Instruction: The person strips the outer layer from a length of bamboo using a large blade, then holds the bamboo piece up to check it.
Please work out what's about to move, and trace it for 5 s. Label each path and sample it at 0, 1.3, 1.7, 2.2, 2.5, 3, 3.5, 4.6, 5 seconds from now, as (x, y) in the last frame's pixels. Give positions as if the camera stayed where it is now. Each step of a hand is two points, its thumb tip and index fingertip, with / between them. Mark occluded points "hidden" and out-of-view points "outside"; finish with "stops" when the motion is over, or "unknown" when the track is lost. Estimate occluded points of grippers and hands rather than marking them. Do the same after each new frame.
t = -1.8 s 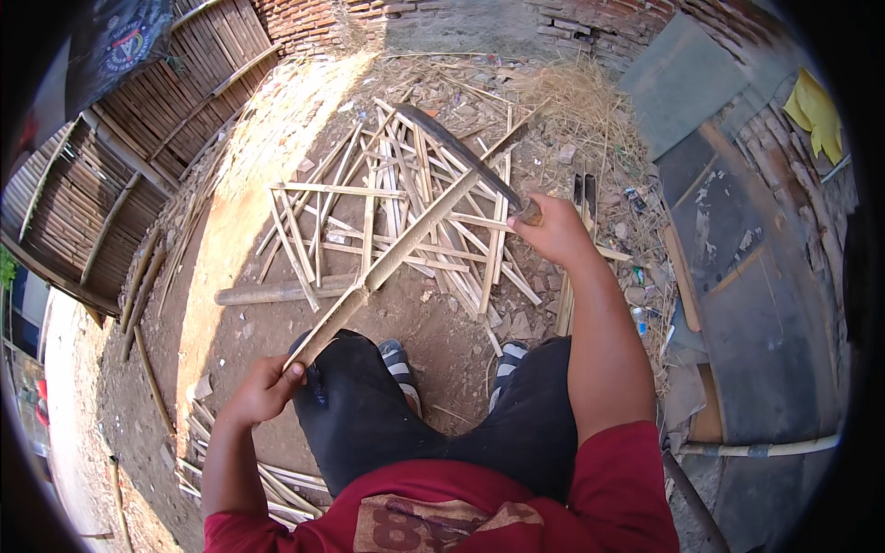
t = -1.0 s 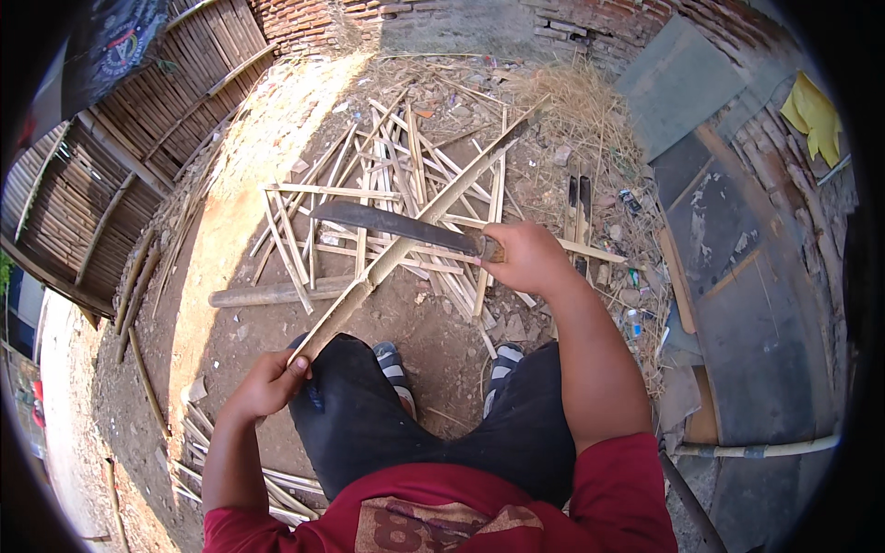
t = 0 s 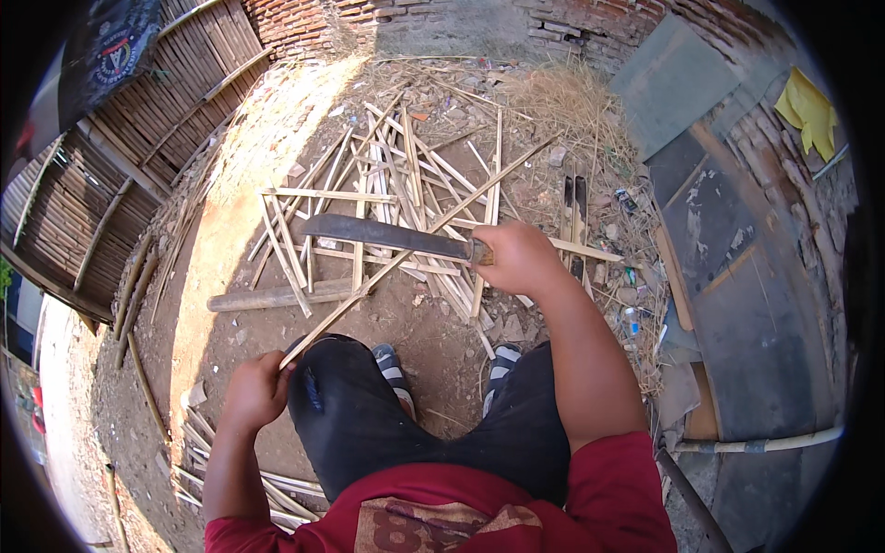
long split bamboo strip: (408, 250) (422, 205) (436, 192) (438, 188) (435, 203) (430, 202) (429, 222) (420, 234) (439, 231)
machete with wooden handle: (404, 239) (439, 174) (446, 169) (459, 158) (422, 208) (426, 195) (419, 209) (507, 153) (578, 153)
left hand: (289, 367)/(283, 369) (319, 328)/(315, 339) (342, 301)/(337, 315) (333, 300)/(327, 309) (321, 299)/(312, 301) (317, 303)/(309, 301) (298, 329)/(295, 328) (291, 346)/(286, 350) (318, 338)/(315, 360)
right hand: (479, 264)/(481, 236) (487, 244)/(494, 218) (493, 238)/(499, 216) (501, 228)/(510, 206) (487, 251)/(490, 224) (490, 249)/(493, 221) (495, 250)/(497, 223) (527, 218)/(543, 214) (541, 185)/(543, 189)

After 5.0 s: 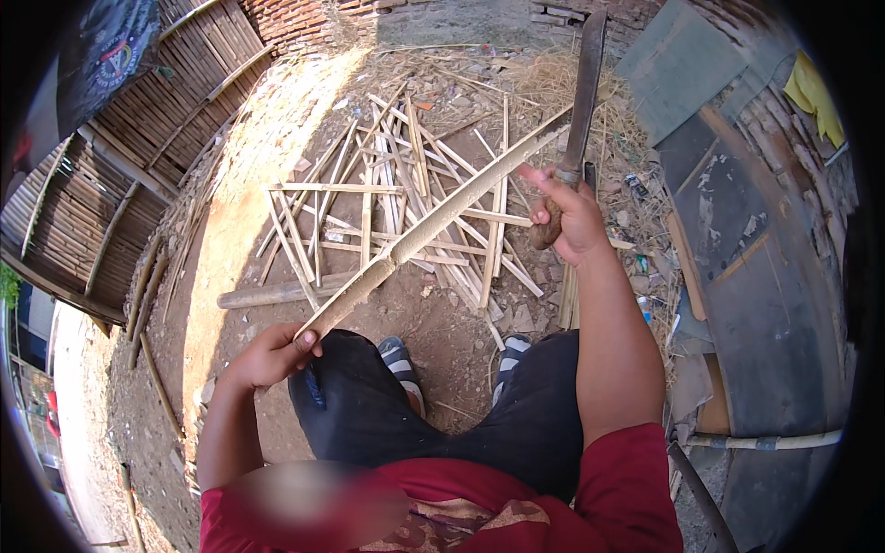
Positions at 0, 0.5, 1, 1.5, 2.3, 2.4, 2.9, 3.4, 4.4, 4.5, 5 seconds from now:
long split bamboo strip: (436, 221) (468, 219) (461, 217) (465, 163) (452, 191) (451, 192) (462, 182) (476, 179) (453, 169) (460, 173) (450, 177)
machete with wooden handle: (577, 135) (586, 138) (615, 135) (410, 223) (396, 234) (417, 215) (419, 210) (425, 209) (389, 220) (379, 237) (409, 205)
left hand: (316, 334)/(315, 357) (329, 331)/(316, 303) (334, 308)/(312, 296) (382, 254)/(356, 261) (369, 267)/(359, 272) (366, 268)/(356, 272) (362, 265)/(351, 267) (370, 263)/(356, 266) (380, 255)/(368, 259) stops
right hand: (539, 170)/(542, 175) (546, 161)/(551, 168) (575, 161)/(580, 171) (481, 252)/(490, 228) (476, 254)/(473, 232) (489, 243)/(488, 222) (494, 237)/(496, 215) (487, 253)/(489, 224) (467, 256)/(464, 237) (461, 261)/(458, 241) (481, 250)/(480, 232)

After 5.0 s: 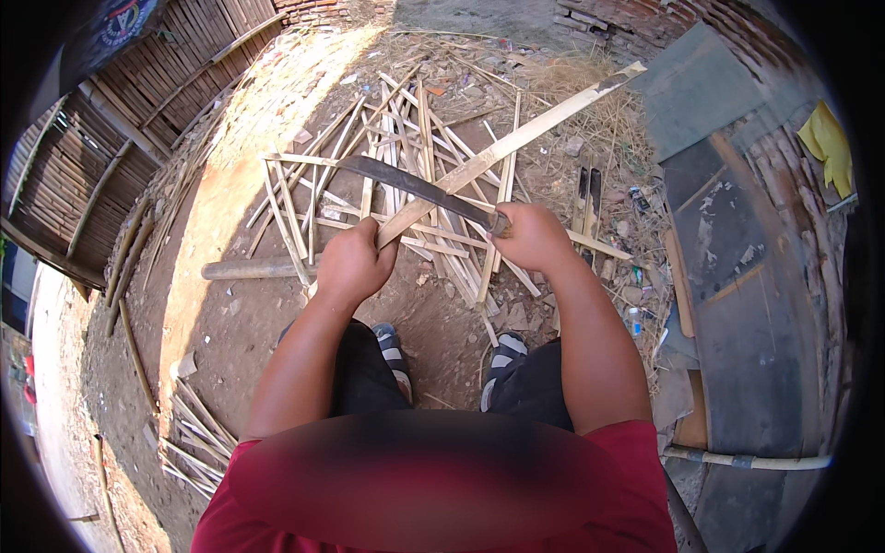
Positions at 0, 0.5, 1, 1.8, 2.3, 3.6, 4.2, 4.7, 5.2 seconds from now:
long split bamboo strip: (473, 167) (474, 171) (473, 169) (482, 179) (477, 175) (474, 164) (487, 158) (489, 157) (476, 164)
machete with wooden handle: (426, 191) (433, 196) (432, 202) (454, 183) (441, 195) (457, 180) (503, 145) (522, 151) (482, 159)
left hand: (394, 242)/(377, 246) (388, 240)/(373, 242) (381, 244)/(369, 245) (384, 251)/(370, 249) (381, 252)/(367, 252) (368, 247)/(357, 247) (375, 249)/(364, 249) (372, 242)/(359, 242) (327, 258)/(313, 264)
right hand: (496, 246)/(496, 227) (502, 238)/(502, 220) (500, 244)/(497, 218) (515, 233)/(517, 214) (509, 236)/(510, 221) (523, 227)/(525, 208) (536, 215)/(541, 197) (558, 210)/(569, 192) (535, 221)/(544, 202)

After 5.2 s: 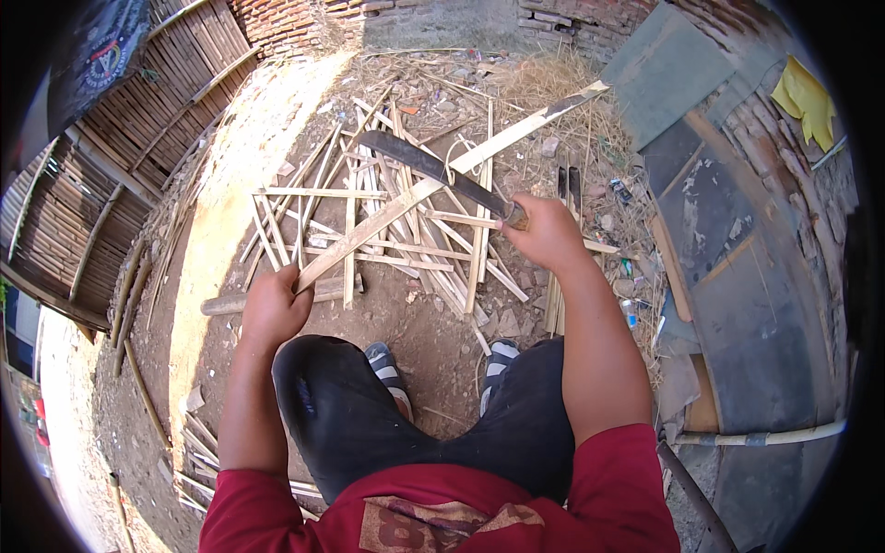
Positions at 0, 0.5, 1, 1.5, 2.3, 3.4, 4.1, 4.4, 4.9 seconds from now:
long split bamboo strip: (440, 180) (409, 200) (404, 210) (402, 225) (396, 188) (466, 231) (449, 231) (445, 242) (442, 231)
machete with wooden handle: (445, 174) (378, 244) (378, 236) (372, 256) (495, 134) (598, 146) (593, 164) (578, 172) (567, 177)
left hand: (308, 285)/(296, 291) (288, 341)/(275, 350) (283, 360)/(271, 369) (274, 368)/(261, 377) (269, 329)/(258, 335) (279, 312)/(262, 285) (293, 310)/(294, 301) (312, 347)/(292, 303) (288, 326)/(268, 289)
right hand: (503, 228)/(511, 207) (463, 257)/(464, 236) (462, 258)/(460, 228) (457, 264)/(461, 244) (502, 209)/(515, 203) (560, 173)/(561, 175) (564, 178)/(564, 183) (554, 182)/(553, 190) (546, 187)/(541, 197)

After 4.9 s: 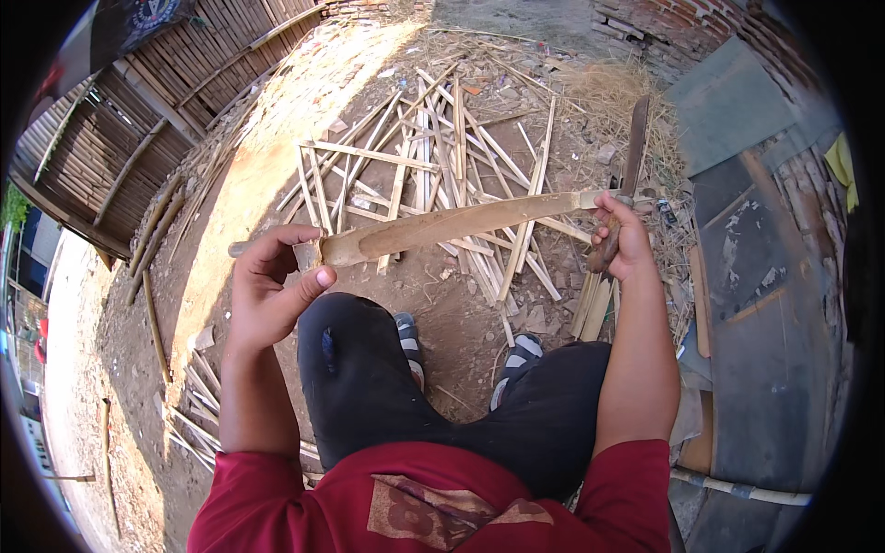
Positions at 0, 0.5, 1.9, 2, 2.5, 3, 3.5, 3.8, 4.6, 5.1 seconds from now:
long split bamboo strip: (505, 213) (480, 193) (579, 156) (594, 165) (501, 115) (483, 166) (481, 174) (489, 182) (441, 147) (439, 153)
machete with wooden handle: (628, 187) (597, 188) (652, 134) (676, 148) (688, 126) (505, 152) (578, 132) (510, 158) (534, 165) (535, 158)
left hand: (332, 279)/(318, 237) (264, 150)/(267, 148) (530, 283)/(513, 225) (550, 283)/(541, 252) (446, 170)/(428, 182) (431, 214)/(417, 239) (424, 216)/(411, 232) (434, 221)/(415, 250) (395, 194)/(386, 233) (394, 195)/(385, 234)
right hand: (606, 192)/(599, 201) (581, 208)/(575, 217) (571, 174)/(587, 186) (596, 171)/(610, 183) (633, 179)/(643, 194) (559, 210)/(568, 190) (590, 198)/(606, 188) (570, 209)/(577, 190) (596, 217)/(599, 194) (597, 209)/(599, 187)

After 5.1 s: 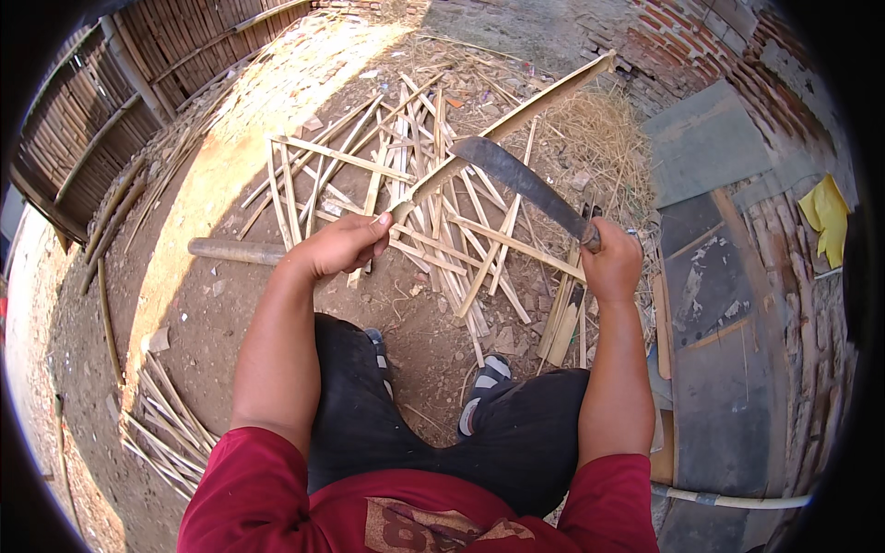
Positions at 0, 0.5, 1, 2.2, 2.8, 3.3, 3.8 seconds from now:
long split bamboo strip: (442, 174) (455, 177) (488, 216) (473, 209) stops
machete with wooden handle: (532, 188) (527, 186) (471, 202) (520, 189) (501, 193) (580, 177) (552, 194)
left hand: (391, 214)/(374, 253) (405, 220)/(385, 255) (435, 242)/(405, 272) (420, 255)/(400, 243) (420, 266)/(399, 251) (421, 260)/(396, 247) (422, 266)/(404, 250)
right hand: (587, 244)/(592, 224) (578, 243)/(584, 221) (539, 242)/(549, 231) (550, 251)/(563, 235) (538, 258)/(551, 242) (571, 246)/(589, 235) (565, 255)/(578, 246)

